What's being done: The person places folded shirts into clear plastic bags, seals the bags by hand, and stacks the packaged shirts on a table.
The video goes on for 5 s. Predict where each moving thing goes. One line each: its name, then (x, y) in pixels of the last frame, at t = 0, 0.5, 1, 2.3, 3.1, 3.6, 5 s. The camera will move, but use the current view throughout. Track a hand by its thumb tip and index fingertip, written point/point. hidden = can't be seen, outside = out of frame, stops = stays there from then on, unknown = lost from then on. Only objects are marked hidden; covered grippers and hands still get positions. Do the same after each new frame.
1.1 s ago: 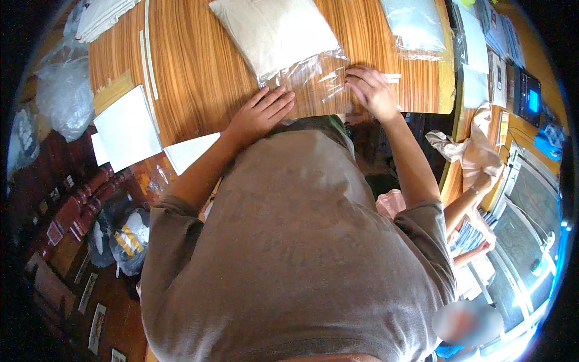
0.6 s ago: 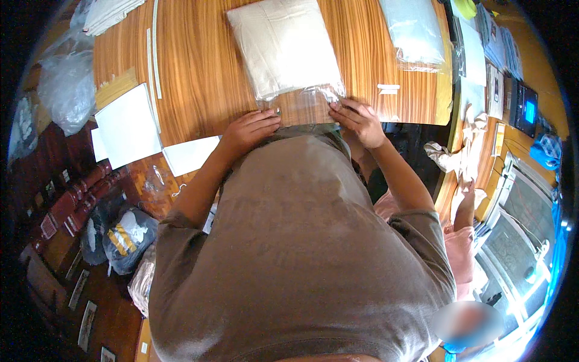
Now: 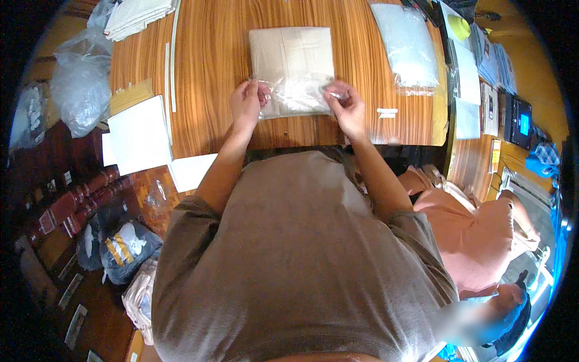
folded beige shirt in clear plastic bag: (292, 71) (289, 70) (289, 66) (296, 79) (296, 87) (294, 84) (301, 89)
left hand: (254, 80)/(264, 88) (253, 82)/(254, 87) (280, 75)/(266, 59) (302, 84)/(297, 58) (262, 91)/(259, 82) (254, 98)/(257, 103) (267, 91)/(263, 83)
right hand: (332, 89)/(334, 83) (333, 75)/(330, 81) (328, 67)/(332, 78) (297, 81)/(303, 56) (339, 85)/(344, 84) (336, 105)/(344, 97) (338, 91)/(341, 90)

